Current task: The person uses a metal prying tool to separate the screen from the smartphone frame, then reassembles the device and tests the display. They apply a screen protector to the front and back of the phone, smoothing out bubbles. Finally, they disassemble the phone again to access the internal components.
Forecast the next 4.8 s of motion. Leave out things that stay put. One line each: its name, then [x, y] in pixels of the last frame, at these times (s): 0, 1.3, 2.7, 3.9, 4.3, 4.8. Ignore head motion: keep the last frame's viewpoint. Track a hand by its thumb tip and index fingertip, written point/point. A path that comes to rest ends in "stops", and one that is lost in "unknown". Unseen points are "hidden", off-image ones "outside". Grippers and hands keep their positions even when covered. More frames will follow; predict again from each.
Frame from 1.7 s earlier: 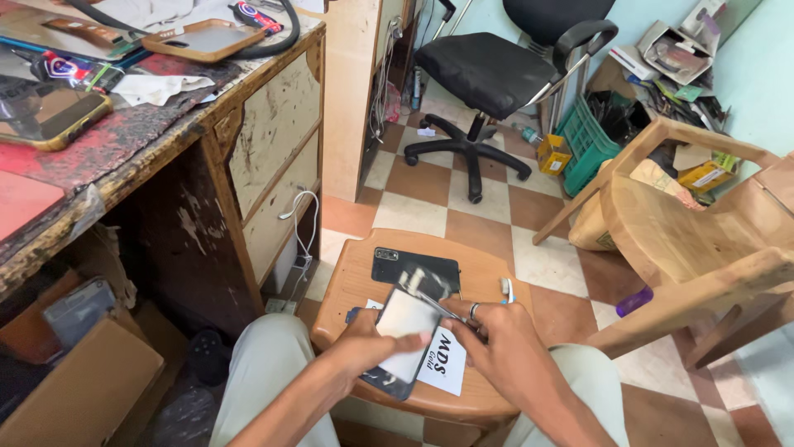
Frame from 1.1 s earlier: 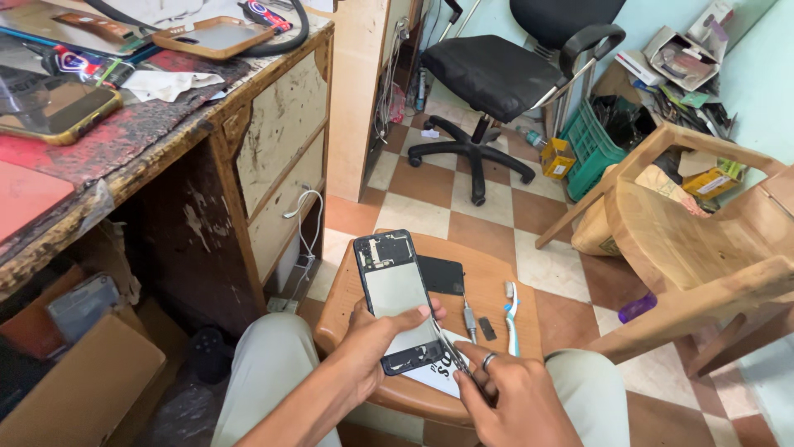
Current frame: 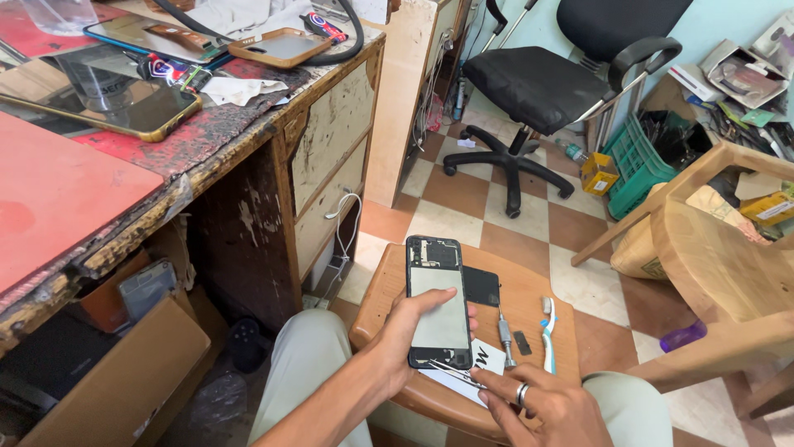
opened black smartphone frame: [438, 302] [438, 307] [416, 294] [415, 280] stops
metal tweezers: [469, 380] [463, 382] [447, 390] [476, 369] [474, 377] [478, 378]
left hand: [450, 291]/[469, 306] [447, 290]/[460, 301] [415, 267]/[445, 286] [429, 271]/[441, 252] stops
right hand: [487, 399]/[477, 368] [490, 405]/[469, 373] [453, 412]/[450, 397] [491, 380]/[488, 373] [485, 389]/[480, 398] [482, 393]/[481, 366]

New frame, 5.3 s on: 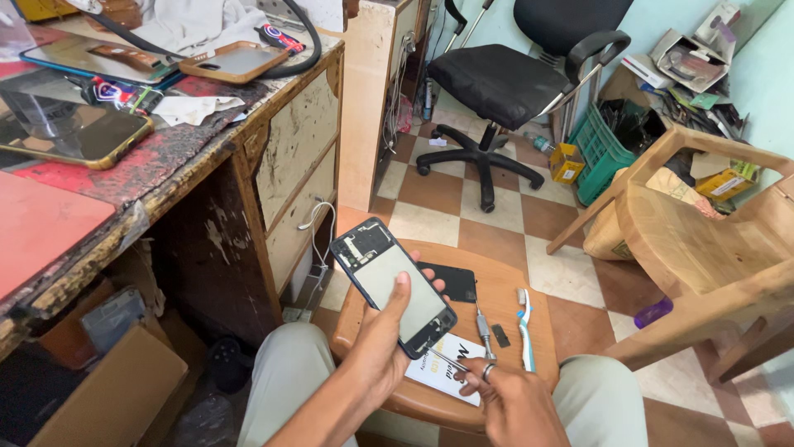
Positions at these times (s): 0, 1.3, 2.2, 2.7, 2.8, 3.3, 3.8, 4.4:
opened black smartphone frame: [393, 287] [389, 282] [408, 288] [406, 302] [409, 314] [419, 340] [448, 352] [449, 344]
metal tweezers: [457, 365] [463, 389] [466, 362] [479, 345] [484, 343] [492, 341] [488, 362] [484, 363]
left hand: [402, 274]/[419, 257] [397, 268]/[411, 250] [418, 281]/[423, 256] [429, 311]/[417, 293] [442, 324]/[444, 322] [434, 351]/[435, 355] [450, 351]/[454, 331] [433, 359]/[421, 358]
right hand: [471, 371]/[459, 360] [446, 405]/[452, 374] [473, 374]/[463, 356] [487, 362]/[479, 344] [489, 356]/[485, 350] [496, 350]/[491, 349] [496, 366]/[488, 350] [485, 366]/[485, 352]

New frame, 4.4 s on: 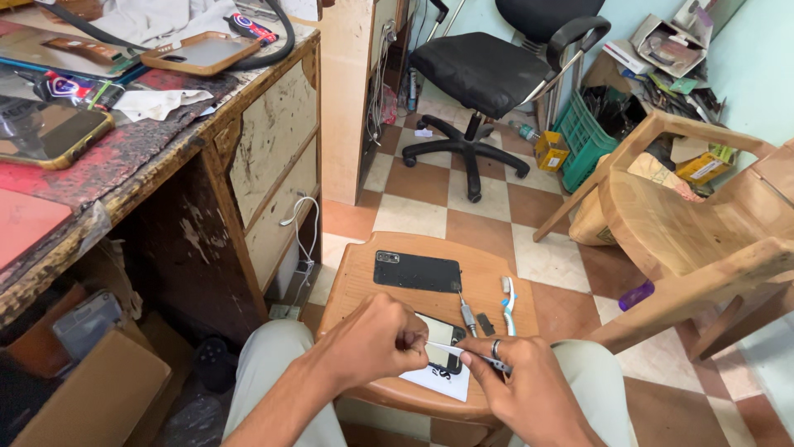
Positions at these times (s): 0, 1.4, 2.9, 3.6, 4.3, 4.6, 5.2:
opened black smartphone frame: [432, 340] [432, 340] [432, 340] [432, 340] [432, 340] [432, 340] [414, 343]
metal tweezers: [464, 354] [440, 360] [442, 375] [437, 363] [429, 370] [490, 341] [457, 376]
left hand: [412, 353]/[400, 352] [400, 351]/[387, 349] [403, 374]/[389, 377] [402, 363]/[389, 362] [388, 356]/[376, 356] [301, 295]/[296, 299] [385, 353]/[398, 313]
right hand: [465, 357]/[464, 343] [452, 366]/[446, 369] [456, 386]/[448, 391] [461, 379]/[457, 369] [442, 380]/[441, 387] [521, 365]/[505, 341] [473, 390]/[473, 384]

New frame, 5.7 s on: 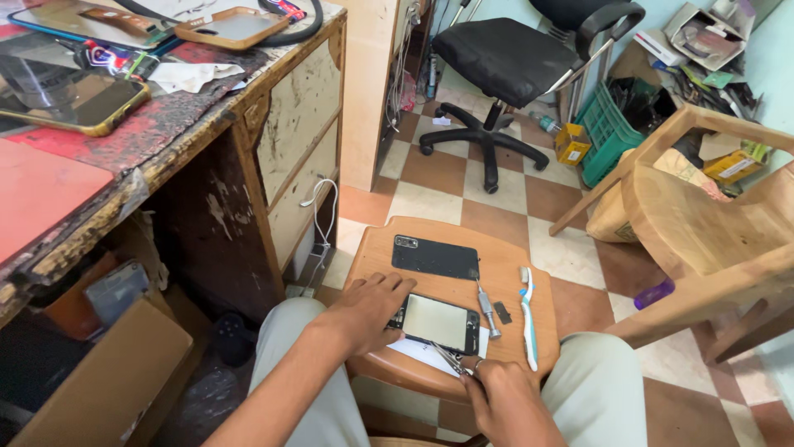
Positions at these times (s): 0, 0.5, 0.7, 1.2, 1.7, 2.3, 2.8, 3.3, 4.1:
metal tweezers: [453, 363] [453, 362] [453, 363] [453, 360] [447, 365] [462, 355] [454, 369] [451, 364] [487, 360]
left hand: [399, 337]/[410, 284] [401, 344]/[400, 294] [401, 344]/[398, 297] [393, 348]/[397, 298] [394, 352]/[397, 299] [400, 352]/[397, 302] [402, 348]/[401, 301] [401, 348]/[401, 300] [423, 341]/[436, 336]
right hand: [465, 377]/[460, 362] [468, 379]/[467, 370] [467, 380]/[469, 374] [467, 380]/[462, 376] [452, 375]/[445, 383] [464, 367]/[461, 352] [462, 385]/[453, 359] [458, 377]/[458, 388] [507, 372]/[505, 369]

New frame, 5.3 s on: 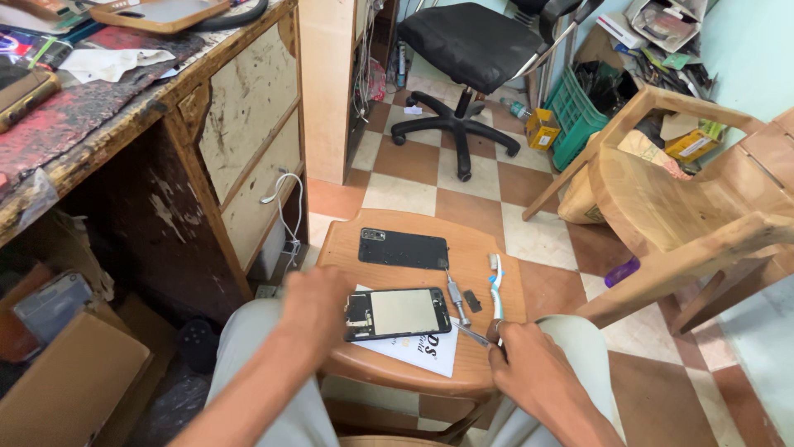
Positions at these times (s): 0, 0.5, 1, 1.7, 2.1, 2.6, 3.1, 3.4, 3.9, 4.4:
opened black smartphone frame: [396, 313] [396, 313] [387, 308] [382, 322] [381, 321] [384, 319] [392, 325] stops
metal tweezers: [479, 338] [459, 341] [402, 322] [388, 304] [393, 304] [389, 303] [396, 305] [405, 303] [400, 307] [400, 287]
left hand: [331, 312]/[343, 298] [317, 301]/[324, 275] [347, 352]/[335, 272] [337, 351]/[341, 283] [337, 347]/[351, 281] [337, 336]/[345, 296] [339, 327]/[345, 299] [339, 332]/[348, 298] [344, 342]/[352, 285] [346, 348]/[347, 290]
right hand: [497, 348]/[498, 351] [475, 351]/[482, 347] [411, 333]/[404, 313] [399, 314]/[390, 299] [403, 311]/[395, 297] [407, 308]/[415, 314] [409, 307]/[395, 294] [410, 307]/[396, 292] [405, 309]/[395, 294] [413, 299]/[407, 289]

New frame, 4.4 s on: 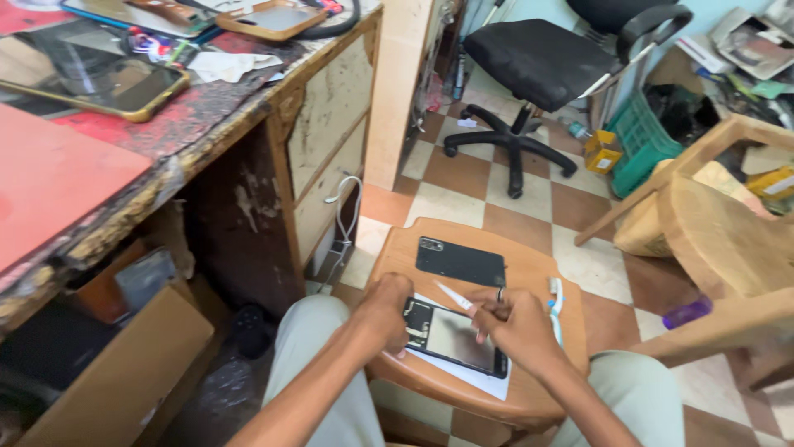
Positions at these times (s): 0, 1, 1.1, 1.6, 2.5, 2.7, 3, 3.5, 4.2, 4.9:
opened black smartphone frame: [452, 338] [454, 339] [455, 339] [456, 332] [431, 279] [430, 289] [438, 290] stops
metal tweezers: [462, 300] [519, 294] [520, 294] [519, 291] [522, 303] [521, 308] [517, 308] stops
left hand: [403, 354]/[405, 297] [409, 364]/[419, 301] [409, 365]/[414, 300] [411, 353]/[425, 283] [444, 258]/[431, 292] [451, 268]/[447, 283] [456, 259]/[455, 288] [455, 264]/[444, 299] [460, 265]/[449, 301] [458, 268]/[474, 295]
right hand: [474, 314]/[466, 303] [518, 335]/[521, 325] [518, 339]/[523, 328] [480, 335]/[484, 322] [544, 321]/[529, 307] [539, 332]/[528, 315] [541, 330]/[518, 301] [524, 332]/[524, 302] [536, 323]/[535, 319] [531, 334]/[537, 330]

